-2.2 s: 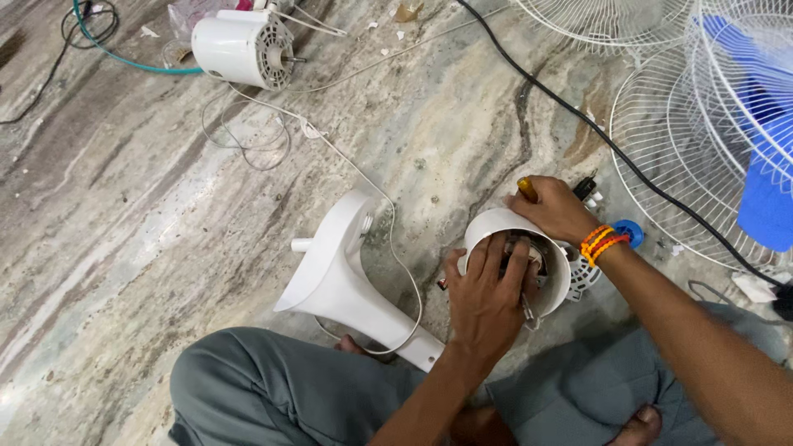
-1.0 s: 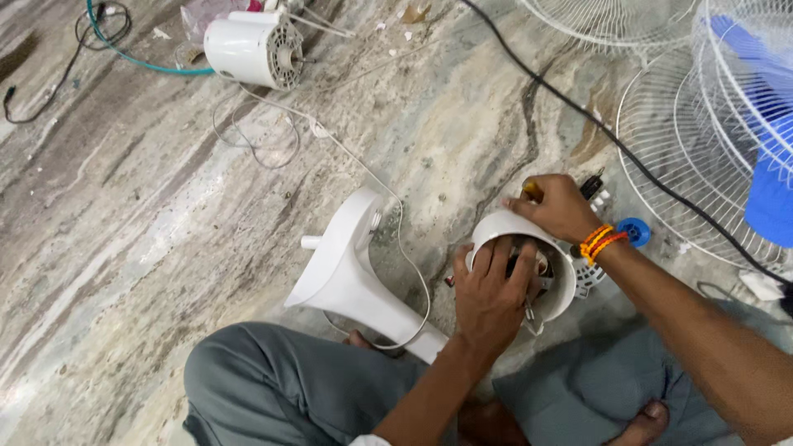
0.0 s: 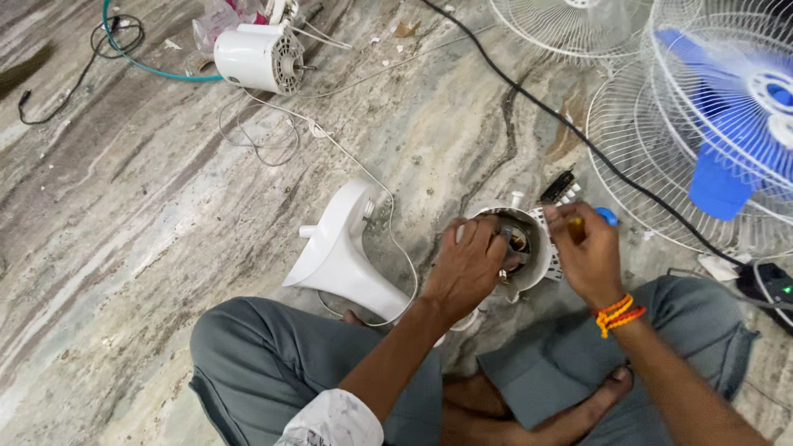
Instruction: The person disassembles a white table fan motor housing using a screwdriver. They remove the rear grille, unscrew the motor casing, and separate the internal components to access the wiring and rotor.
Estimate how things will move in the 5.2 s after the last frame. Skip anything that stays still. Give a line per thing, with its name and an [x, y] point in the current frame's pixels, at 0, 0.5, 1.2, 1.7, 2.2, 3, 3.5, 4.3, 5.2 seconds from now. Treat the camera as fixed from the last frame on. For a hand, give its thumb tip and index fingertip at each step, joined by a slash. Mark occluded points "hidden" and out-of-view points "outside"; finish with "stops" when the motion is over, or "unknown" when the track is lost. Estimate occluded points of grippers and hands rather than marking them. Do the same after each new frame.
yellow-handled screwdriver: [574, 223] [546, 232] [546, 228] [481, 298] [481, 271] [529, 228] [557, 188] [569, 203] [542, 232]
white vented motor housing: [511, 250] [505, 244] [504, 237] [483, 213] [489, 192] [496, 185] [498, 187] [507, 187] [498, 194]
fan motor with white pivot bracket: [513, 248] [508, 245] [502, 242] [483, 231] [490, 218] [507, 184] [511, 171] [522, 190] [516, 198]
white fan base with neck: [342, 258] [342, 258] [342, 258] [342, 258] [342, 258] [365, 260] [387, 252] [397, 267] [397, 267]
left hand: [514, 261]/[499, 243] [511, 254]/[491, 257] [499, 227]/[486, 223] [481, 209]/[465, 218] [492, 190]/[477, 192] [513, 175]/[468, 132] [517, 181]/[471, 135] [516, 239]/[504, 161] [510, 248]/[450, 165]
right hand: [542, 219]/[548, 223] [536, 234]/[538, 211] [526, 225]/[530, 211] [455, 292]/[489, 283] [470, 268]/[489, 275] [506, 215]/[518, 226] [530, 179]/[548, 206] [533, 199]/[545, 206] [520, 232]/[532, 231]

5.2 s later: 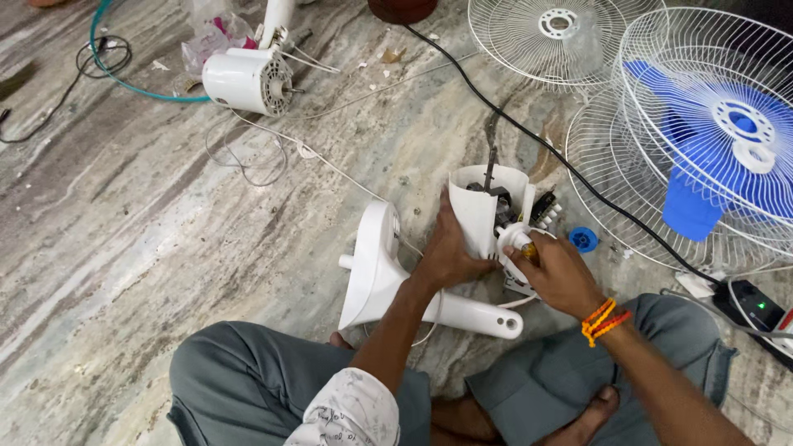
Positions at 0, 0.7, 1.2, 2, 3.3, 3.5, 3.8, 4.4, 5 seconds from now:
yellow-handled screwdriver: [528, 250] [569, 226] [548, 216] [550, 210] [526, 287] [536, 285] [545, 279] [513, 198] [494, 211]
white vented motor housing: [486, 213] [485, 229] [485, 218] [484, 245] [456, 231] stops
fan motor with white pivot bracket: [503, 217] [515, 210] [504, 199] [510, 225] [485, 225] stops
left hand: [498, 266]/[440, 184] [475, 289]/[451, 204] [485, 274]/[452, 196] [471, 287]/[459, 216] [438, 260]/[448, 200] stops
right hand: [507, 250]/[518, 249] [530, 227]/[535, 247] [518, 218]/[530, 236] [518, 221]/[523, 240] [513, 219]/[508, 230] [516, 218]/[507, 235] [517, 216]/[511, 243] [518, 190]/[527, 188] [497, 209]/[507, 202]

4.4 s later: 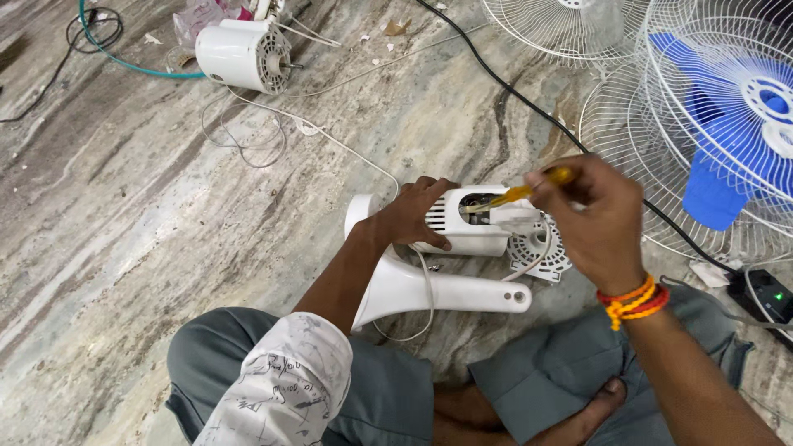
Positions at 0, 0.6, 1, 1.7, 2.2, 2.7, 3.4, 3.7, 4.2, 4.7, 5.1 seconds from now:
yellow-handled screwdriver: [527, 190] [505, 202] [500, 201] [495, 201] [493, 202] [486, 195] [481, 203] [481, 200] [479, 197] [478, 204] [478, 194]
right hand: [533, 181]/[542, 178] [508, 200]/[519, 192] [505, 199]/[515, 191] [501, 199]/[511, 190] [497, 202]/[509, 189] [487, 190]/[492, 187] [481, 195]/[502, 201] [481, 192]/[502, 197] [480, 199]/[487, 194] [480, 199]/[502, 198] [480, 201]/[475, 191]

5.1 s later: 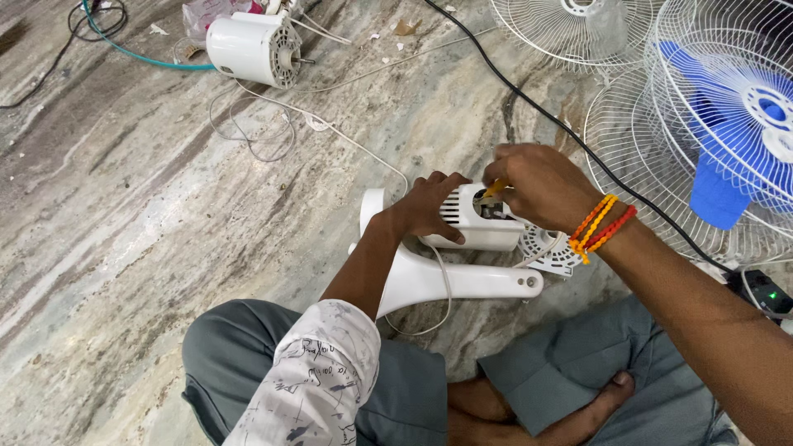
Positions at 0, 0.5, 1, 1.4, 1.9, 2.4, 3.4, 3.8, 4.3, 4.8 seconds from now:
right hand: [495, 195]/[490, 186] [500, 182]/[511, 193] [499, 182]/[508, 190] [485, 187]/[513, 195] [488, 192]/[518, 188] [496, 191]/[509, 180] [492, 189]/[496, 178] [487, 183]/[512, 180] [490, 188]/[505, 177] [495, 185]/[511, 181]

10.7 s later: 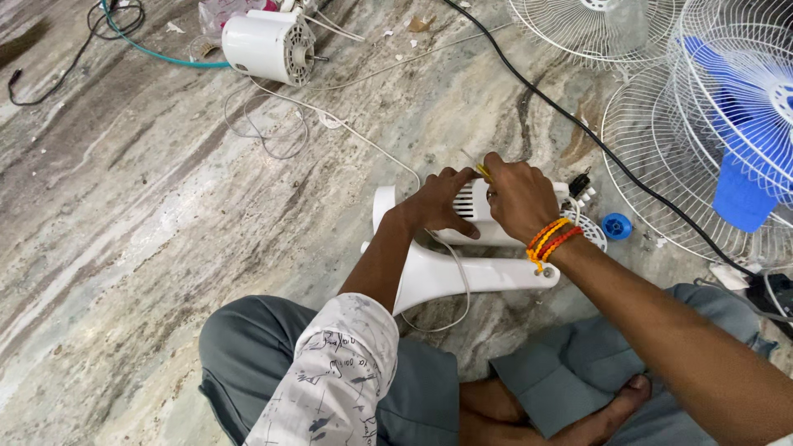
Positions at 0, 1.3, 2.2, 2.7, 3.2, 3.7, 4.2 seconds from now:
yellow-handled screwdriver: [482, 171] [593, 159] [640, 209] [644, 212] [602, 199] [557, 194] [580, 197]
white vented motor housing: [480, 213] [487, 211] [482, 211] [482, 212] [482, 212] [483, 214] [455, 209]
left hand: [473, 240]/[477, 178] [472, 242]/[477, 179] [467, 239]/[474, 182] [466, 241]/[472, 183] [465, 242]/[475, 181] [466, 244]/[475, 183] [439, 242]/[456, 178]
right hand: [494, 190]/[493, 175] [569, 171]/[575, 169] [632, 223]/[634, 217] [637, 226]/[636, 218] [577, 201]/[607, 223] [534, 214]/[540, 199] [559, 213]/[569, 196]

